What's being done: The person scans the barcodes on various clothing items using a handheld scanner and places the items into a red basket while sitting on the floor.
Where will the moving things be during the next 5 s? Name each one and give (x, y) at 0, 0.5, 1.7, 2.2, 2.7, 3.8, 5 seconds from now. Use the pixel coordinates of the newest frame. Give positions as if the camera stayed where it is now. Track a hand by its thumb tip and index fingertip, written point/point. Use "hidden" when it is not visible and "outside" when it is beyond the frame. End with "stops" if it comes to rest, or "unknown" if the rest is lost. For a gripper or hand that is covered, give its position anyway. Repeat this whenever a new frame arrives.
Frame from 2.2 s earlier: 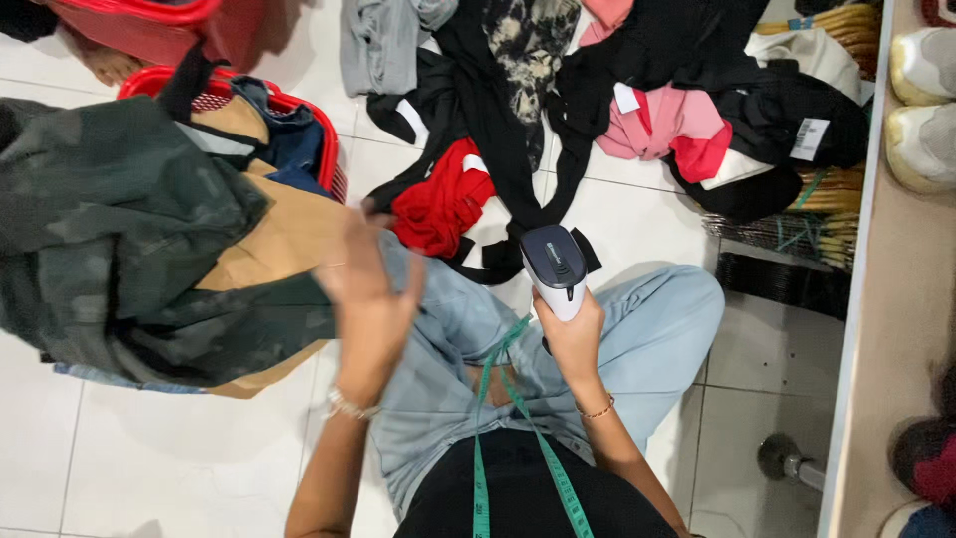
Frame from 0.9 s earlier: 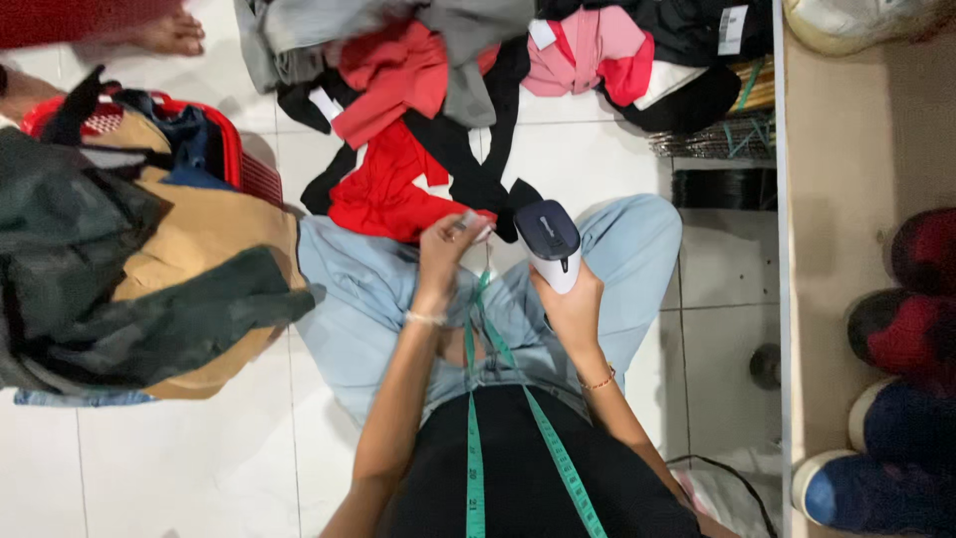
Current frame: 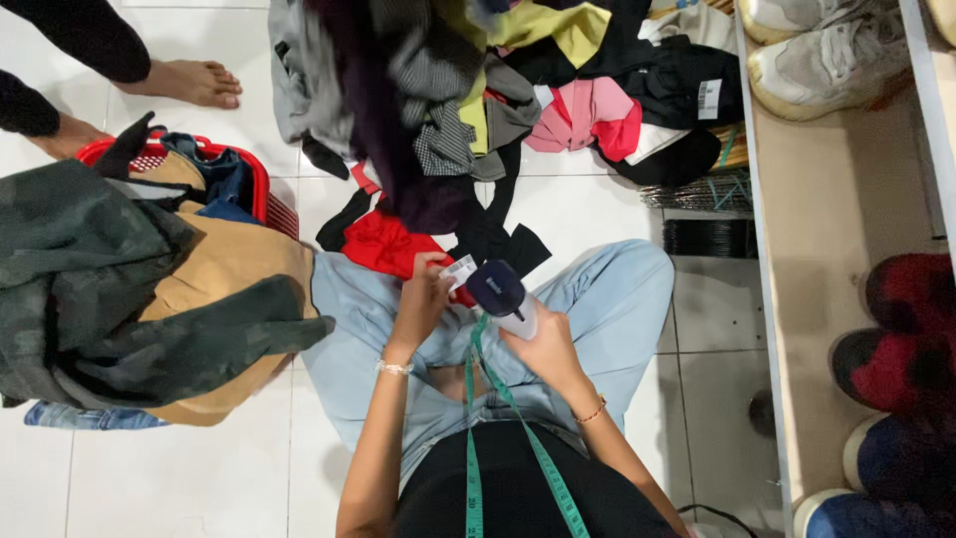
handheld barcode scanner: (500, 293) (516, 284) (519, 294) (515, 293) (486, 299) (411, 278) (418, 284)
red garment: (391, 244) (401, 240) (402, 255) (439, 280) (337, 302) (100, 277) (9, 242)
left hand: (455, 288)/(450, 265) (476, 253)/(472, 240) (447, 266)/(448, 247) (446, 284)/(427, 274) (326, 311)/(315, 303) (2, 240)/outside (55, 259)/(51, 222)
right hand: (499, 338)/(516, 316) (510, 321)/(523, 301) (517, 336)/(531, 320) (514, 334)/(527, 320) (486, 341)/(494, 319) (411, 315)/(417, 298) (417, 322)/(425, 305)

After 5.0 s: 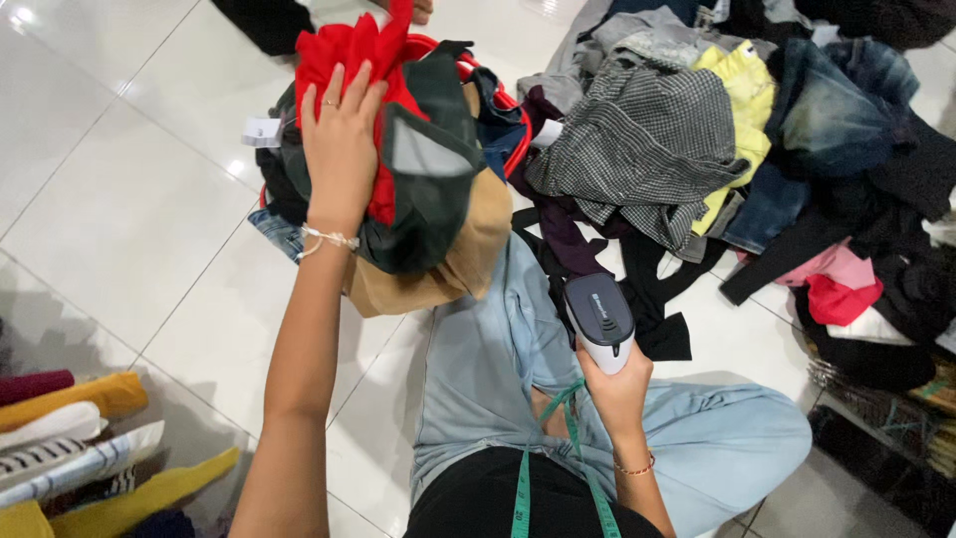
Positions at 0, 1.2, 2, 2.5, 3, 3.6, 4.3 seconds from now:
handheld barcode scanner: (600, 318) (704, 372) (708, 382) (690, 380) (677, 379) (670, 380) (668, 399)
red garment: (358, 90) (448, 179) (448, 179) hidden hidden hidden hidden
black and white checkered shirt: (639, 146) (638, 159) (629, 249) (628, 247) (644, 253) (644, 253) (660, 265)
left hand: (368, 118)/(383, 89) (657, 208)/(693, 150) (592, 282)/(542, 260) (565, 295)/(558, 257) (638, 300)/(636, 303) (628, 330)/(652, 313) (671, 360)/(664, 329)
right hand: (578, 349)/(593, 338) (674, 400)/(691, 400) (680, 410)/(698, 402) (661, 410)/(683, 402) (651, 411)/(670, 403) (646, 414)/(663, 411) (644, 434)/(667, 423)

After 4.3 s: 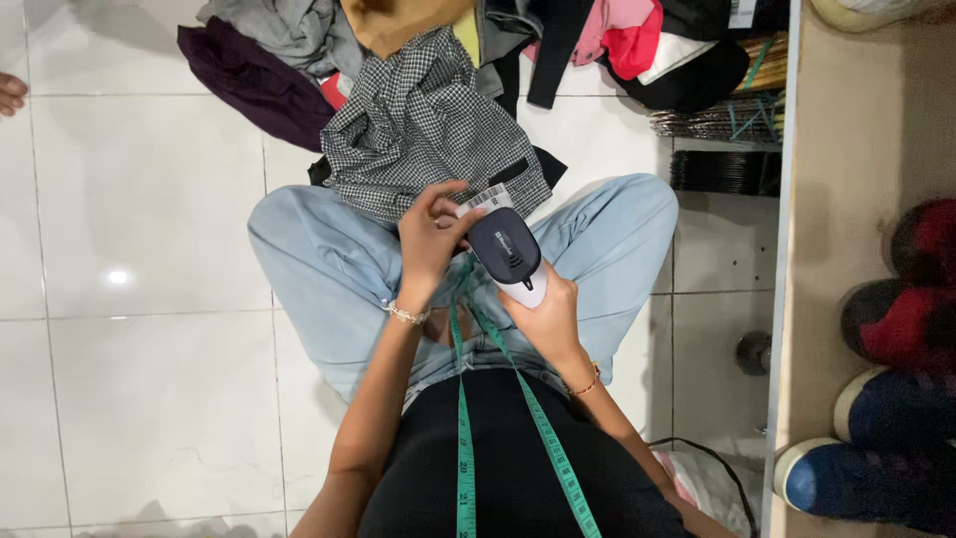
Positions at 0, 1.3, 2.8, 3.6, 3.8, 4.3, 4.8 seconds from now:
handheld barcode scanner: (508, 253) (521, 243) (518, 232) (520, 214) (524, 219) (517, 240) (498, 239)
black and white checkered shirt: (430, 131) (424, 138) (410, 143) (437, 134) (431, 150) (407, 196) (318, 207)
left hand: (482, 218)/(463, 192) (472, 215)/(487, 190) (455, 225)/(449, 159) (417, 154)/(415, 109) (415, 201)/(426, 173) (387, 243)/(384, 215) (304, 258)/(281, 253)
right hand: (506, 296)/(519, 274) (520, 285)/(535, 269) (516, 274)/(528, 264) (512, 256)/(531, 248) (516, 260)/(534, 249) (505, 280)/(520, 264) (488, 285)/(498, 276)

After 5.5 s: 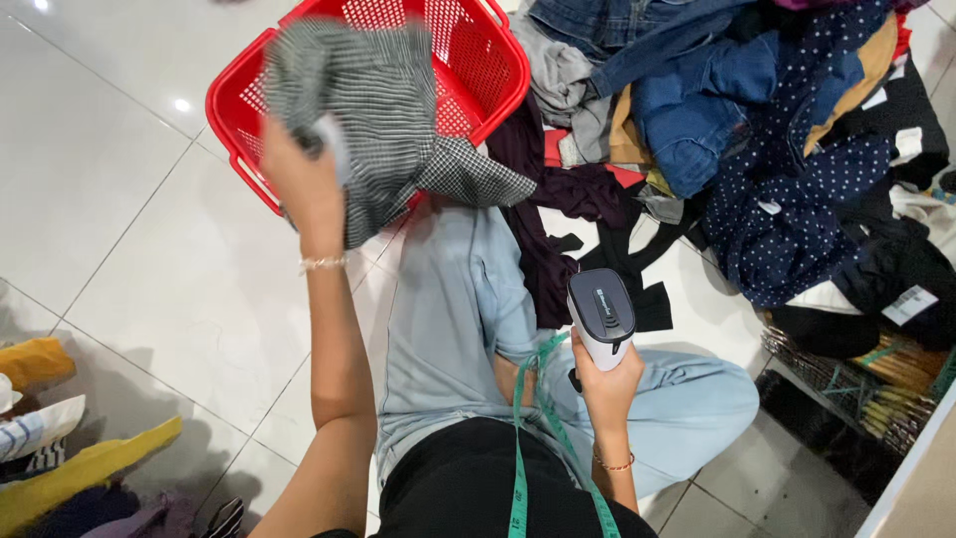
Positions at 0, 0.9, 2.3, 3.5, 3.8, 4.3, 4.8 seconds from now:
handheld barcode scanner: (602, 314) (573, 280) (676, 352) (669, 347) (656, 345) (648, 344) (649, 351)
black and white checkered shirt: (373, 120) (381, 146) (345, 139) stops
dark purple garment: (545, 202) (545, 202) (586, 231) (589, 262) (576, 254) (592, 265) (620, 296)
left hand: (329, 126)/(287, 111) (352, 168)/(351, 167) (678, 337)/(639, 313) (586, 274)/(567, 256) (580, 166)/(528, 177) (615, 212)/(618, 200) (626, 286)/(636, 277)
right hand: (575, 340)/(586, 353) (550, 305)/(566, 314) (643, 374)/(660, 372) (635, 371)/(649, 374) (629, 368)/(641, 373) (618, 372)/(634, 377) (622, 381)/(638, 379)

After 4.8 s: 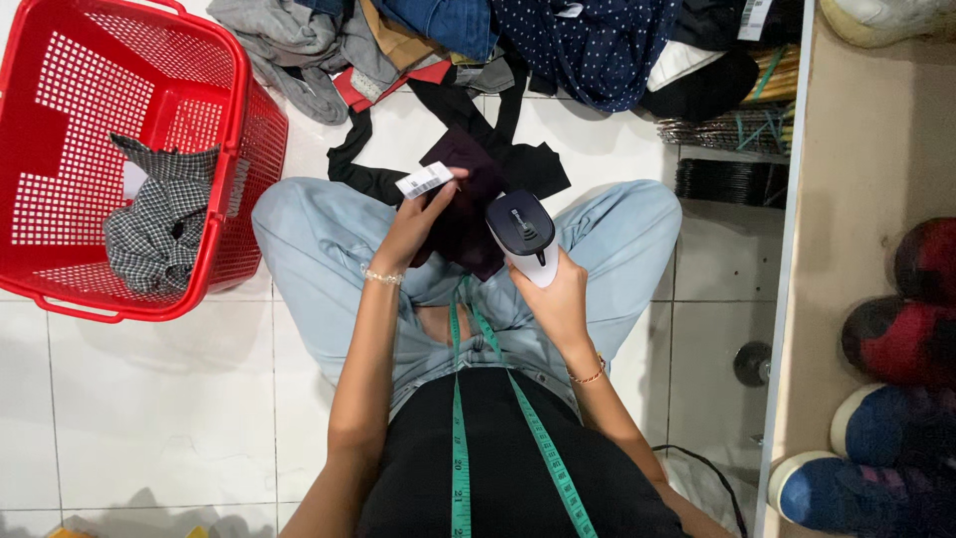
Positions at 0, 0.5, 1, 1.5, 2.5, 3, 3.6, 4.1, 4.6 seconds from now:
handheld barcode scanner: (523, 232) (510, 248) (502, 256) (497, 260) (530, 239) (433, 215) (332, 222) (442, 159) (500, 146)
dark purple garment: (460, 202) (458, 193) (457, 184) (454, 186) (454, 190) (285, 179) (159, 187) (146, 209) (146, 209)
left hand: (457, 189)/(467, 173) (462, 233)/(467, 225) (449, 234)/(453, 232) (447, 242)/(455, 223) (482, 226)/(468, 202) (275, 198)/(244, 183) (192, 218)/(140, 211) (363, 24)/(341, 4) (385, 12)/outside
right hand: (514, 274)/(530, 262) (503, 292)/(519, 274) (501, 302)/(518, 281) (499, 306)/(511, 285) (520, 282)/(542, 274) (437, 263)/(451, 248) (344, 265)/(352, 238) (431, 203)/(451, 192) (481, 180)/(499, 196)

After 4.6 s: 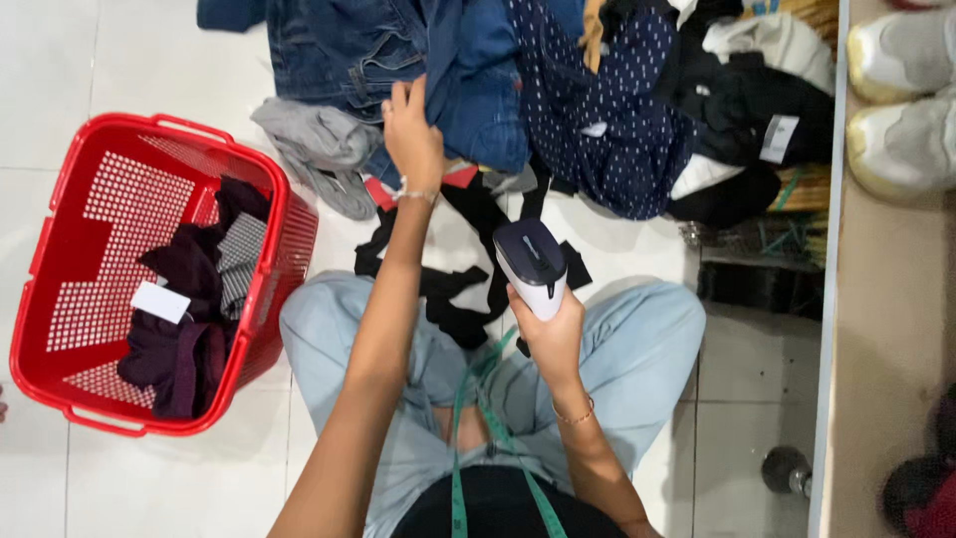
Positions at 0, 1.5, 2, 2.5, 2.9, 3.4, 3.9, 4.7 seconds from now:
handheld barcode scanner: (532, 263) (537, 246) (537, 292) (560, 346) (550, 354) (542, 348) stops
dark blue denim jeans: (366, 57) (458, 181) (462, 218) (480, 268) (482, 275) (480, 275) (485, 278) (480, 283)
left hand: (424, 131)/(426, 72) (443, 104)/(444, 89) (457, 210)/(479, 227) (489, 289)/(493, 308) (487, 306)/(490, 316) (491, 315)/(495, 328) (489, 322)/(490, 333) (490, 329)/(493, 340)
right hand: (512, 296)/(530, 311) (517, 285)/(537, 266) (524, 331)/(541, 314) (543, 388)/(562, 370) (538, 401)/(557, 376) (526, 396)/(548, 371) stops

